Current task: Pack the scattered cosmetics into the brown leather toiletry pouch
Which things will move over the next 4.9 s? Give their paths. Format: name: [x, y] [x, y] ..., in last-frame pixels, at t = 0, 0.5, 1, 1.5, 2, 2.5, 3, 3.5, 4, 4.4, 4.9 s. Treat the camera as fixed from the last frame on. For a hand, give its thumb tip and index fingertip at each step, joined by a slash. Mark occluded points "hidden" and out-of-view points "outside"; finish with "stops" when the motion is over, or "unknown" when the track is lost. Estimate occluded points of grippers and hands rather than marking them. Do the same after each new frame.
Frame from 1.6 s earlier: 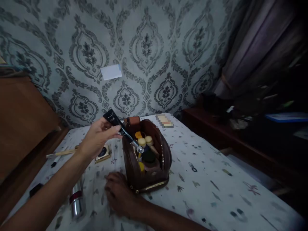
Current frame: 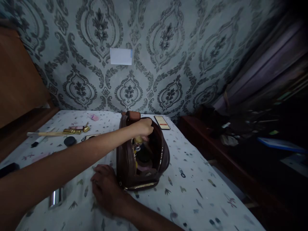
wooden-handled makeup brush: [47, 134] [47, 134] [47, 134] [47, 134] [47, 134] [51, 136] [53, 137] [45, 147] stops
right hand: [93, 185]/[88, 184] [93, 185]/[89, 183] [94, 186]/[90, 183] [94, 186]/[90, 181] [97, 179]/[90, 179] stops

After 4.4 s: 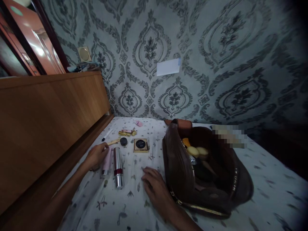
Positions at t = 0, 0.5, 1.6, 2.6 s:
left hand: [108, 149]/[108, 150] [124, 131]/[123, 129] [109, 135]/[108, 133] [115, 139]/[110, 140]

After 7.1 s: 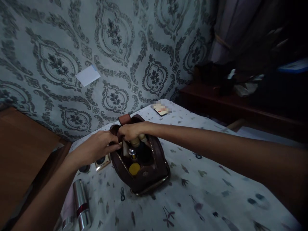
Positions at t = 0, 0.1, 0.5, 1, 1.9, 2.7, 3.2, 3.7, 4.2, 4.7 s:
left hand: [121, 145]/[117, 151] [121, 146]/[117, 152] [122, 150]/[121, 154] [115, 155]/[114, 149] [112, 156]/[110, 145] [113, 154]/[109, 134] [112, 154]/[109, 134] [109, 157]/[105, 139] [109, 160]/[109, 144] [109, 173]/[107, 156]

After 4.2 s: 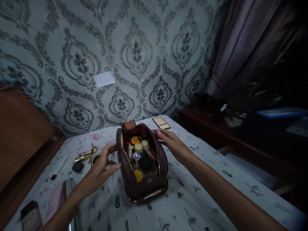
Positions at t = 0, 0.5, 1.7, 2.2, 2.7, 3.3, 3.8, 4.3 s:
foundation bottle with black cap: [32, 217] [32, 217] [15, 226] [17, 222] [35, 214] [84, 201] [80, 206] [78, 209]
left hand: [120, 160]/[118, 145] [114, 173]/[112, 156] [27, 217]/[27, 206] [35, 212]/[26, 202] [52, 205]/[50, 182] [84, 180]/[91, 174] [79, 179]/[86, 176] [77, 180]/[85, 178]
right hand: [156, 131]/[152, 132] [167, 138]/[161, 139] [91, 215]/[85, 209] [94, 213]/[87, 211] [76, 229]/[77, 209] [95, 200]/[99, 195] [94, 203]/[96, 200] [94, 205]/[96, 202]

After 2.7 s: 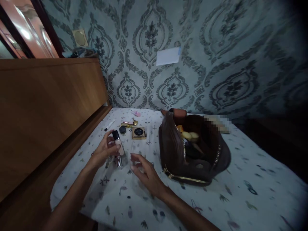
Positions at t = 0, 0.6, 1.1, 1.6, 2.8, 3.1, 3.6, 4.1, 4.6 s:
foundation bottle with black cap: [118, 143] [148, 152] [144, 154] [143, 155] [145, 157] [146, 157] [147, 158] [146, 163] [146, 165]
left hand: [120, 144]/[115, 130] [139, 139]/[141, 139] [135, 137]/[136, 138] [133, 138]/[135, 139] [138, 145]/[140, 145] [139, 145]/[141, 147] [141, 148]/[142, 151] [142, 149]/[137, 159] [141, 151]/[138, 161]
right hand: [132, 166]/[131, 156] [147, 156]/[144, 156] [145, 159]/[141, 158] [146, 159]/[141, 159] [145, 161]/[143, 161] [145, 160]/[145, 163] [145, 160]/[147, 167] [142, 166]/[143, 167] [142, 166]/[142, 169]

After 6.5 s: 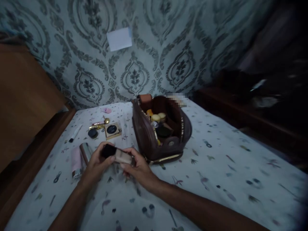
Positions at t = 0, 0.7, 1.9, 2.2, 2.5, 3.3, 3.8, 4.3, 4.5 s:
foundation bottle with black cap: [118, 155] [117, 144] [160, 120] [159, 122] [161, 118] [180, 122] [180, 125] [178, 121] [177, 120]
left hand: [116, 154]/[113, 147] [118, 146]/[108, 134] [166, 126]/[161, 112] [160, 128]/[159, 113] [164, 125]/[165, 112] [183, 128]/[186, 122] [181, 131]/[181, 125] [182, 127]/[183, 119] [182, 127]/[183, 120]
right hand: [119, 164]/[122, 154] [120, 168]/[123, 161] [124, 170]/[120, 167] [123, 169]/[123, 169] [122, 171]/[120, 169] [124, 172]/[120, 169] [123, 172]/[119, 170] stops

